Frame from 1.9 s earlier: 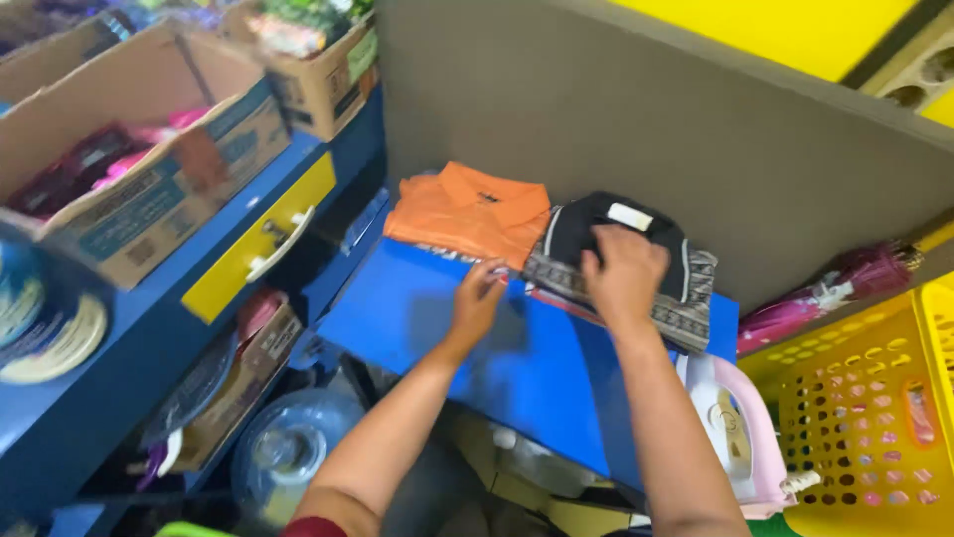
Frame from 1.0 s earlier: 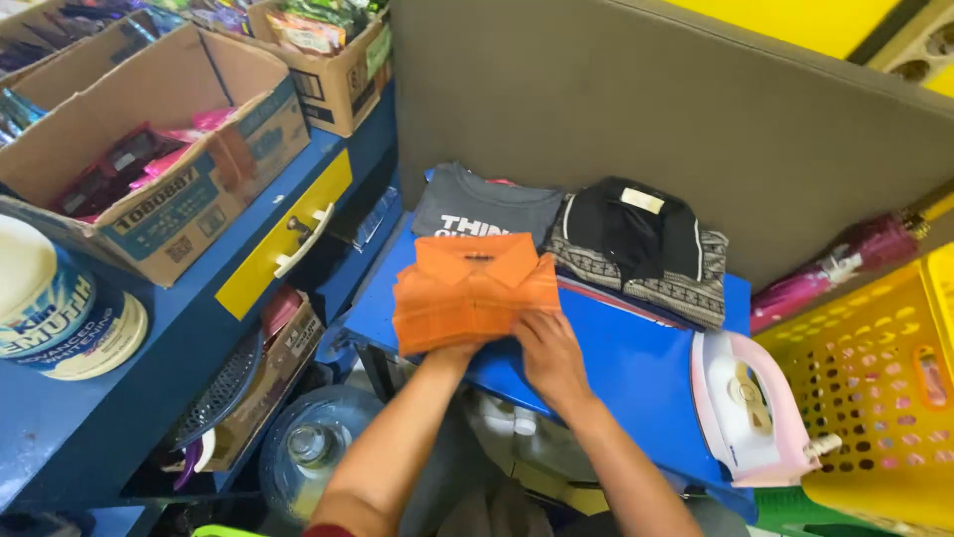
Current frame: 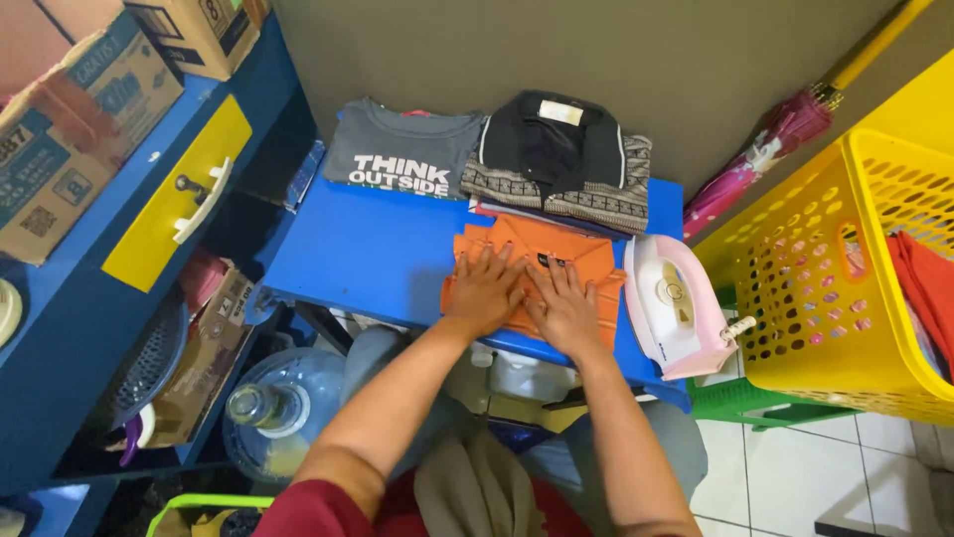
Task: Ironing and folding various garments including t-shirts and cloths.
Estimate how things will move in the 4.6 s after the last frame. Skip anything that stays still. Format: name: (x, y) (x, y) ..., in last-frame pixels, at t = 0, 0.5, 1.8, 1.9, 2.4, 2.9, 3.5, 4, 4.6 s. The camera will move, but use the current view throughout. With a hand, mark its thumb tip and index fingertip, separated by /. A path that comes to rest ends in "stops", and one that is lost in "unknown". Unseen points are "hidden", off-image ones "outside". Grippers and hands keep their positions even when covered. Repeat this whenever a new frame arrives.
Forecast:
pink and white iron: (678, 307) (672, 305) (525, 294) (524, 296) (530, 322) (527, 300) (592, 294) (615, 299) (600, 276)
left hand: (521, 291)/(526, 263) (488, 287)/(483, 260) (461, 307)/(459, 294) (460, 306)/(459, 293) (452, 298)/(454, 292) (450, 284)/(451, 276) (507, 288)/(495, 261) (528, 271)/(516, 229) (520, 265)/(514, 255)
right hand: (528, 302)/(527, 269) (676, 298)/(708, 269) (534, 278)/(535, 254) (539, 286)/(545, 267) (548, 308)/(544, 291) (542, 270)/(534, 272) (617, 278)/(614, 255) (635, 292)/(647, 276) (615, 262)/(622, 243)

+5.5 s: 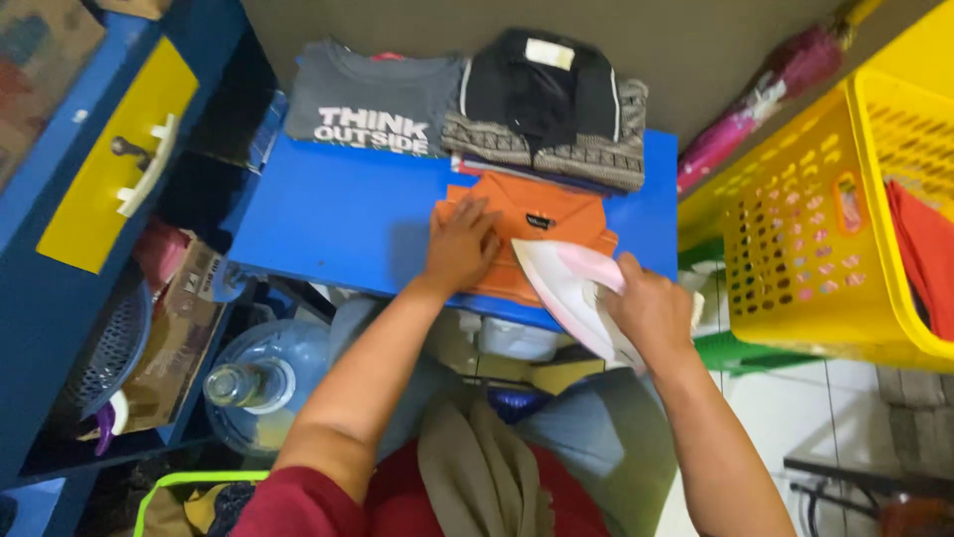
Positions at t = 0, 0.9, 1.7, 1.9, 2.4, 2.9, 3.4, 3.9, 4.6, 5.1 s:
pink and white iron: (586, 297) (669, 284) (601, 265) (597, 263) (507, 250) (497, 277) (569, 244) (616, 271) (659, 271) (672, 277)
left hand: (496, 238)/(499, 216) (494, 242)/(496, 217) (500, 249)/(496, 219) (466, 238)/(466, 222) (435, 250)/(433, 231) (392, 243)/(395, 236) (505, 267)/(498, 228) (516, 275)/(506, 232) (549, 294)/(557, 265) (552, 278)/(560, 251)
right hand: (608, 293)/(626, 275) (695, 283)/(712, 270) (630, 253)/(636, 242) (618, 255)/(634, 239) (512, 226)/(519, 211) (516, 250)/(515, 257) (603, 219)/(600, 214) (655, 253)/(651, 247) (640, 257)/(681, 210) (558, 288)/(612, 250)

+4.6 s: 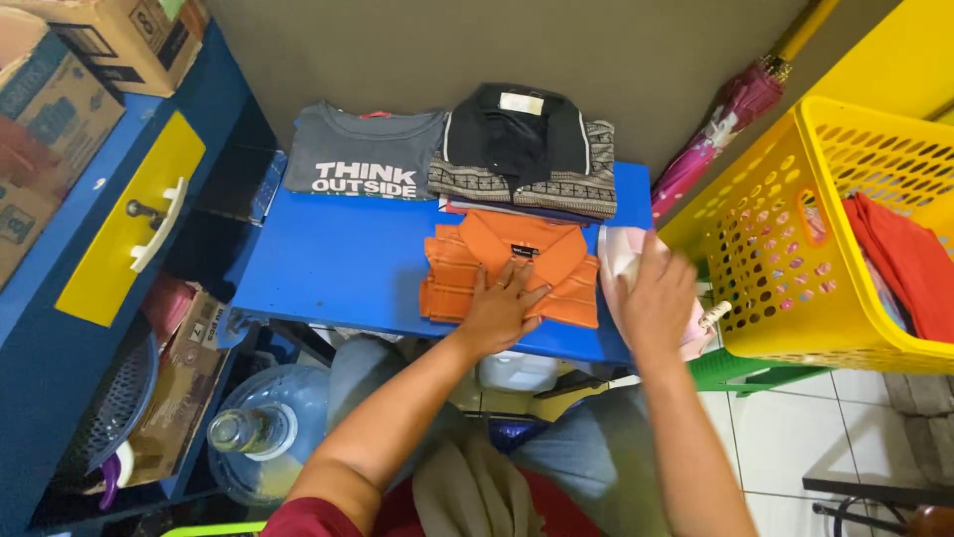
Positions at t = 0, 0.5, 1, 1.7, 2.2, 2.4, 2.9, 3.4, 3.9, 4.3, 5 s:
orange striped polo shirt: (511, 270) (511, 270) (530, 255) (507, 271) (499, 278) stops
pink and white iron: (644, 291) (656, 296) (656, 296) (656, 296) (656, 296) (646, 290) (625, 279) (518, 264) (482, 264) (456, 285) (478, 317)
left hand: (540, 319)/(546, 292) (542, 304)/(548, 278) (512, 226)/(546, 232) (451, 225)/(466, 218) (519, 298)/(517, 263) (518, 293)/(515, 263) (480, 286)/(474, 248) (458, 283)/(448, 241) (427, 270)/(406, 237) (365, 276)/(350, 258) (385, 259)/(397, 239)
right hand: (622, 278)/(653, 231) (549, 314)/(598, 275) (518, 277)/(529, 266) (508, 296)/(511, 263) (582, 282)/(588, 256) (654, 268)/(681, 238) (638, 265)/(648, 223) (526, 250)/(520, 215) (489, 246)/(479, 215) (470, 264)/(449, 240) (493, 301)/(475, 285)

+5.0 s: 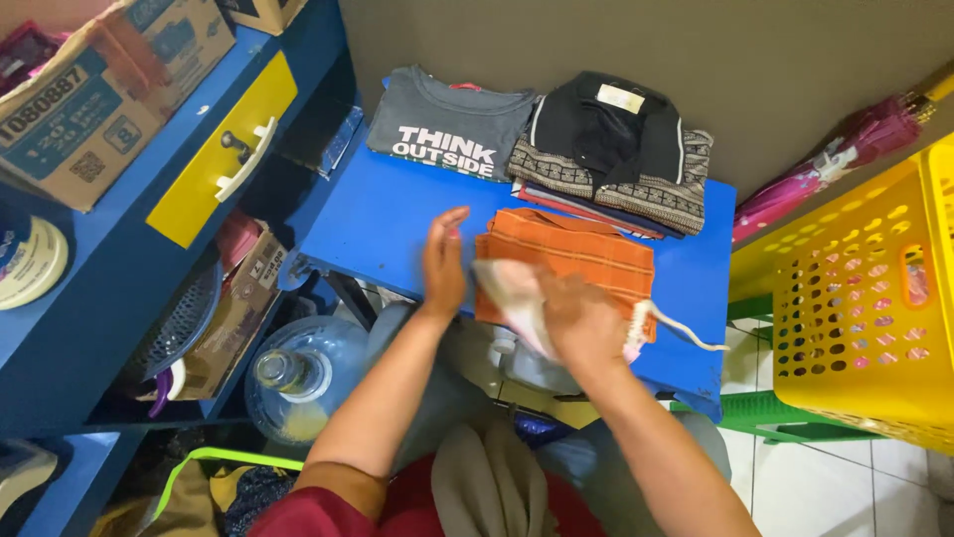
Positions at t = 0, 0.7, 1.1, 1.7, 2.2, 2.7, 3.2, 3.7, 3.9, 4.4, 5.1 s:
orange striped polo shirt: (566, 265) (566, 265) (566, 265) (566, 265) (587, 275) (634, 290) (637, 172) (622, 145) (620, 146) (621, 129) (621, 129)
pink and white iron: (537, 309) (660, 304) (687, 308) (712, 302) stops
left hand: (454, 232)/(468, 214) (562, 285)/(561, 249) (562, 284)/(560, 248) (574, 303)/(572, 256) (582, 269)/(574, 228) (547, 277)/(525, 243) (567, 105)/(544, 113) (564, 135)/(548, 137) (556, 152)/(544, 151) (594, 154)/(600, 124) (484, 171)/(479, 154)
right hand: (554, 296)/(539, 276) (686, 294)/(695, 260) (719, 295)/(725, 266) (625, 306)/(651, 286) (630, 298)/(676, 272) (569, 314)/(582, 287) (698, 216)/(714, 204) (674, 170)/(714, 148) (681, 175)/(713, 135) (604, 152)/(603, 133) (569, 175)/(579, 150)

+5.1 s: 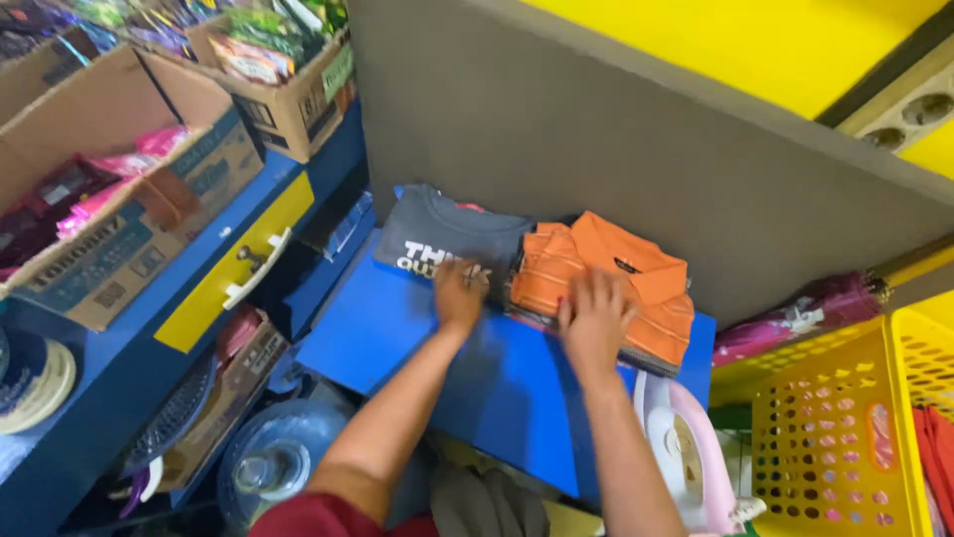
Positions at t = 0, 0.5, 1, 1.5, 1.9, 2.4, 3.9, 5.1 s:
pink and white iron: (686, 455) (686, 455) (686, 455) (686, 455) (686, 455) (679, 451) (527, 395) (612, 410)
gray THINK OUTSIDE t-shirt: (450, 242) (453, 239) (485, 334) (566, 394) (554, 402) stops
left hand: (481, 275)/(477, 259) (452, 284)/(451, 278) (437, 292)/(452, 281) (458, 320)/(462, 303) (540, 412)/(551, 374) (542, 420)/(555, 385) (472, 430)/(471, 422) (557, 406)/(565, 366)
right hand: (559, 298)/(570, 276) (486, 277)/(489, 276) (562, 401)/(557, 375) (629, 426)/(667, 397) (563, 406)/(573, 379) (658, 411)/(682, 386) (536, 389)/(525, 350) (622, 408)/(626, 366)

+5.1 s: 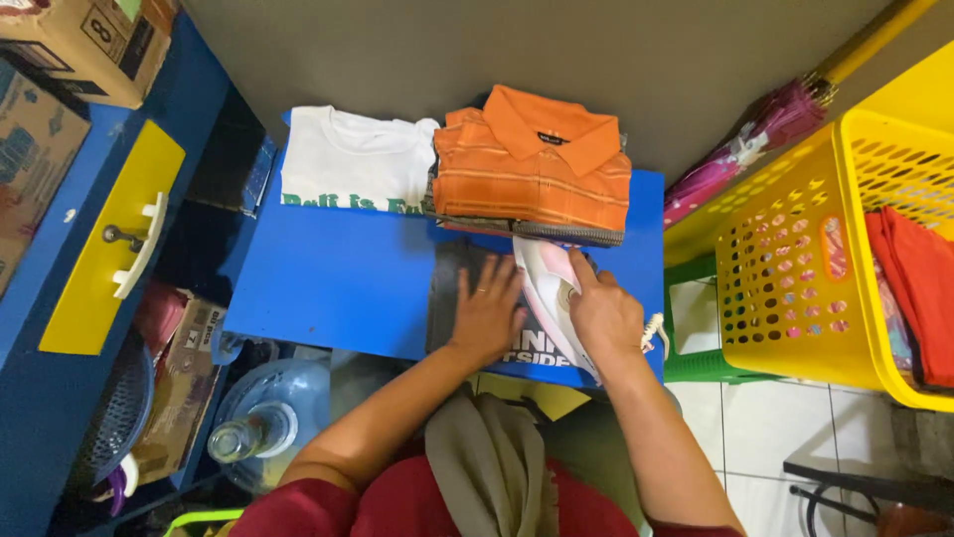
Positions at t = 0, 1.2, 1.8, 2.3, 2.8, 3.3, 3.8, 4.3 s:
pink and white iron: (563, 303) (640, 308) (653, 321) (653, 321) (653, 321) (640, 318) (497, 325) (476, 353)
gray THINK OUTSIDE t-shirt: (514, 310) (514, 310) (537, 309) (520, 305) stops
left hand: (518, 311)/(517, 270) (523, 359)/(529, 314) (535, 357)/(541, 314) (441, 275)/(455, 274) (515, 335)/(507, 293) (459, 324)/(459, 300) (452, 344)/(451, 338) (447, 353)/(446, 352)
right hand: (579, 297)/(575, 255) (628, 307)/(642, 267) (583, 324)/(608, 277) (452, 369)/(445, 333) (559, 306)/(567, 279) (653, 310)/(669, 269) (523, 316)/(505, 274) (498, 348)/(477, 314)

